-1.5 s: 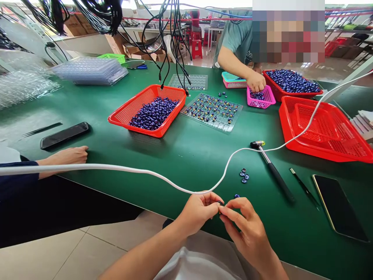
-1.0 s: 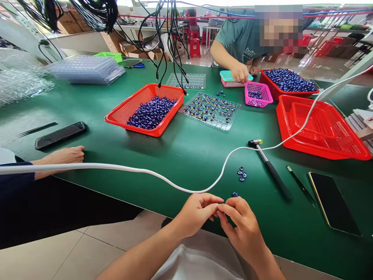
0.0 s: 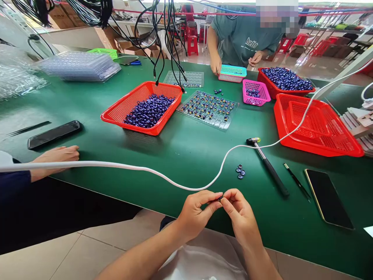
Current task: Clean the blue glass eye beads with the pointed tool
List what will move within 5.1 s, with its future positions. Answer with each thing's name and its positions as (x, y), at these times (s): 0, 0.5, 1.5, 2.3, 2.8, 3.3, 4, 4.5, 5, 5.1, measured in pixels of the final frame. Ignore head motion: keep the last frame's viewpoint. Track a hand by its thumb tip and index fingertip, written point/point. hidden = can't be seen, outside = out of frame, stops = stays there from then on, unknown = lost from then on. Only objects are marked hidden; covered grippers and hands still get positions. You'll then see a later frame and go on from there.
metal piece with blue eye beads: (221, 198) (215, 205) (218, 207) (216, 208) (219, 203) (217, 205) (220, 206) (220, 207) (218, 194) (217, 193)
left hand: (222, 203)/(225, 197) (217, 199)/(218, 198) (221, 209)/(222, 206) (222, 198)/(222, 196) (218, 202)/(223, 198) (217, 203)/(223, 199) (217, 205)/(223, 201) (219, 207)/(226, 204) (222, 194)/(223, 192) (221, 192)/(221, 191)
right hand: (224, 199)/(224, 200) (230, 213)/(214, 214) (224, 218)/(216, 221) (227, 210)/(219, 207) (229, 206)/(224, 202) (228, 206)/(222, 203) (224, 205)/(221, 206) (224, 204)/(221, 209) (241, 177)/(238, 178) (241, 176)/(238, 180)

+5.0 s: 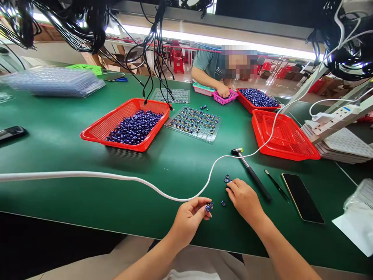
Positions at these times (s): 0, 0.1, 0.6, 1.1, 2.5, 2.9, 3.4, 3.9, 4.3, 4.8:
metal piece with blue eye beads: (209, 207) (207, 206) (209, 208) (205, 209) (214, 219) (212, 218) (214, 219) (210, 218) (210, 223) (210, 228)
blue eye bead: (227, 181) (227, 181) (215, 200) (213, 213) hidden hidden hidden hidden hidden hidden
left hand: (212, 206)/(213, 204) (210, 205)/(211, 203) (209, 209)/(213, 206) (207, 205)/(208, 202) (210, 218)/(217, 212) (209, 218)/(216, 213) (211, 215)/(208, 218) (210, 214)/(210, 217) (213, 217)/(209, 220) (218, 243)/(222, 220)
right hand: (228, 187)/(227, 188) (229, 186)/(227, 190) (215, 204)/(215, 199) (215, 216)/(213, 211) (215, 216)/(210, 209) (214, 216)/(208, 206) (218, 220)/(210, 212) (216, 217)/(211, 210) (212, 222)/(208, 214) (212, 233)/(209, 234)

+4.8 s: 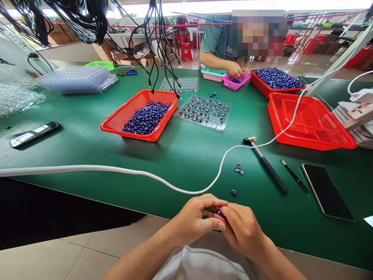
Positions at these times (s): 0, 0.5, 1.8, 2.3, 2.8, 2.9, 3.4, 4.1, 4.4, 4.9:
metal piece with blue eye beads: (219, 214) (218, 211) (213, 201) (152, 132) hidden hidden hidden hidden hidden hidden
blue eye bead: (234, 192) (234, 192) (234, 192) (234, 192) (234, 192) (235, 188) (237, 178) hidden hidden hidden
left hand: (227, 229)/(232, 208) (225, 223)/(226, 205) (212, 199)/(211, 198) (153, 136)/(153, 134) (189, 172)/(193, 163) (190, 170)/(193, 160) (195, 168)/(199, 160) (224, 152)/(231, 149) (221, 151)/(228, 149) (220, 150)/(227, 148)
right hand: (221, 219)/(218, 219) (221, 216)/(215, 213) (221, 211)/(218, 199) unknown

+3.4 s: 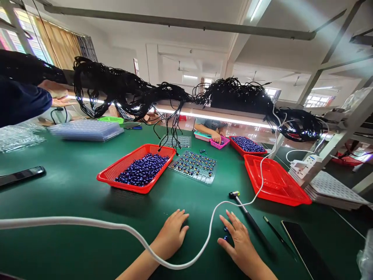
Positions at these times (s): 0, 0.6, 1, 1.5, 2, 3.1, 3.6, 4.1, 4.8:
left hand: (184, 228)/(189, 217) (213, 208)/(219, 204) (211, 206)/(216, 203) (210, 205)/(215, 203) (211, 202)/(214, 201) (211, 203)/(215, 202) stops
right hand: (220, 240)/(219, 219) (217, 212)/(210, 203) (218, 215)/(211, 207) (215, 219)/(210, 208) (226, 230)/(222, 213) (219, 222)/(220, 213) (220, 238)/(222, 214) (222, 222)/(225, 229) (221, 224)/(228, 232)

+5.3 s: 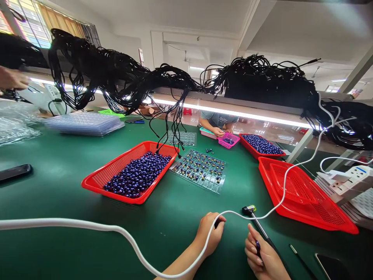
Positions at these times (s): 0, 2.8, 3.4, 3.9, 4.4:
three-bead blue eye cluster: (258, 247) (234, 222) stops
right hand: (249, 225)/(253, 245) (228, 210)/(225, 207) stops

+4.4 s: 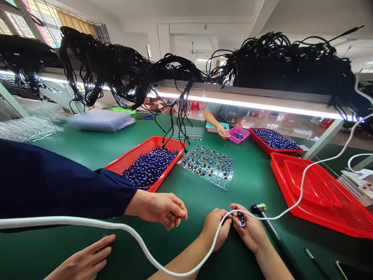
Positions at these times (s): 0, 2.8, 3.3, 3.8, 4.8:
three-bead blue eye cluster: (241, 219) hidden hidden hidden (250, 167)
right hand: (237, 207)/(233, 206) outside outside outside (246, 156)/(244, 157)

